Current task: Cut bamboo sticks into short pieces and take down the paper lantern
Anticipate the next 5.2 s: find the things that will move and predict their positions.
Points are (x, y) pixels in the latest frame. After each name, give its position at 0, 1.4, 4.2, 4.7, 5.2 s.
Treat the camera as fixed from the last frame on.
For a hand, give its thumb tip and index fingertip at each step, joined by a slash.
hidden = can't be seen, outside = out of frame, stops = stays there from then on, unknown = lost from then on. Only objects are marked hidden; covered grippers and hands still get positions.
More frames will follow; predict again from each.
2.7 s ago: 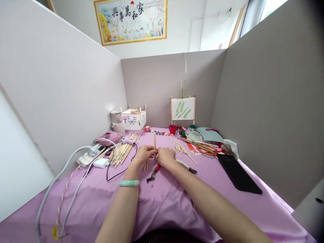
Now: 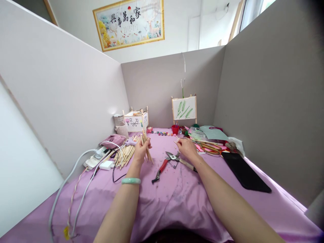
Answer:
bundle of short bamboo sticks: (146, 147) (150, 148) hidden (154, 131) (162, 131)
left hand: (150, 139)/(149, 140) (158, 141)/(156, 141) unknown
right hand: (178, 142)/(179, 145) (167, 147)/(167, 149) (164, 152)/(164, 154) (166, 144)/(165, 146) (178, 146)/(184, 145)

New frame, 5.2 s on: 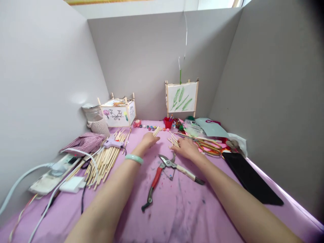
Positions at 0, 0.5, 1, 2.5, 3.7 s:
bundle of short bamboo sticks: (155, 133) (156, 140) (158, 142) (156, 139) (147, 125)
left hand: (159, 138)/(155, 138) (158, 141)/(156, 145) (157, 144)/(156, 147) (158, 139)/(156, 143) (153, 124)/(148, 131)
right hand: (173, 147)/(179, 144) (186, 145)/(186, 147) (186, 146)/(186, 148) (183, 148)/(181, 150) (181, 148)/(181, 148)

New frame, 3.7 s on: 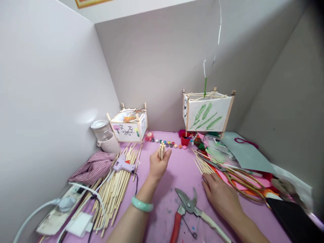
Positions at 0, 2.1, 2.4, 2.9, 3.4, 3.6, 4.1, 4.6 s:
bundle of short bamboo sticks: (162, 151) (132, 152) (134, 148) (140, 149) (135, 160) (141, 161) (141, 160) (137, 160)
left hand: (169, 151)/(164, 159) (130, 158)/(129, 158) (130, 156)/(129, 152) (139, 162)/(141, 159) (135, 169)/(133, 160) (137, 171)/(135, 161) (140, 168)/(142, 164) (138, 169)/(139, 167)

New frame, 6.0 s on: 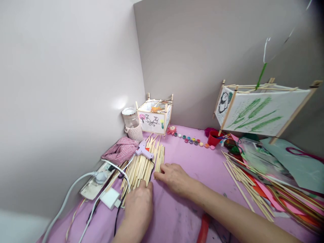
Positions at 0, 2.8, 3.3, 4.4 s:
pruning shears with red and white handles: (207, 221) (199, 176) (177, 183) (201, 178)
left hand: (145, 191)/(149, 190) (201, 223)/(204, 191) (192, 228)/(177, 180) (192, 199)/(191, 169)
right hand: (163, 179)/(159, 178) (209, 212)/(201, 191) (200, 213)/(192, 200) (212, 206)/(204, 211)

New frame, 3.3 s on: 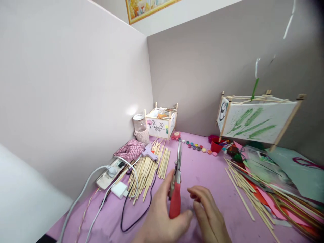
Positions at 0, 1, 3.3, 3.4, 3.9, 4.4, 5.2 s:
pruning shears with red and white handles: (177, 179) (199, 177) (288, 169) stops
paper lantern with green leaf painting: (255, 122) (255, 122) (255, 122) (255, 122) (246, 120) (249, 116) (251, 92)
left hand: (185, 211)/(176, 174) (189, 194)/(189, 167) unknown
right hand: (194, 203)/(188, 192) (205, 198)/(199, 204) (313, 97)/(302, 99) (301, 83)/(291, 88) (262, 71)/(259, 74) (284, 55)/(282, 60) (322, 21)/outside

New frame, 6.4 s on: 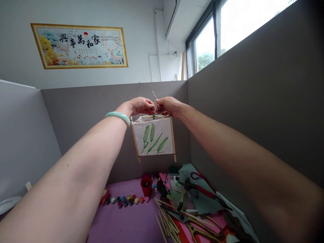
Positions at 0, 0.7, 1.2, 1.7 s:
paper lantern with green leaf painting: (153, 136) (151, 146) (151, 151) (151, 178)
left hand: (155, 108)/(154, 107) (150, 113)/(149, 112) (150, 118)/(150, 116) (120, 137)/(123, 134)
right hand: (154, 105)/(158, 107) (153, 127)/(155, 127) (153, 134)/(155, 135) (152, 158)/(157, 159)

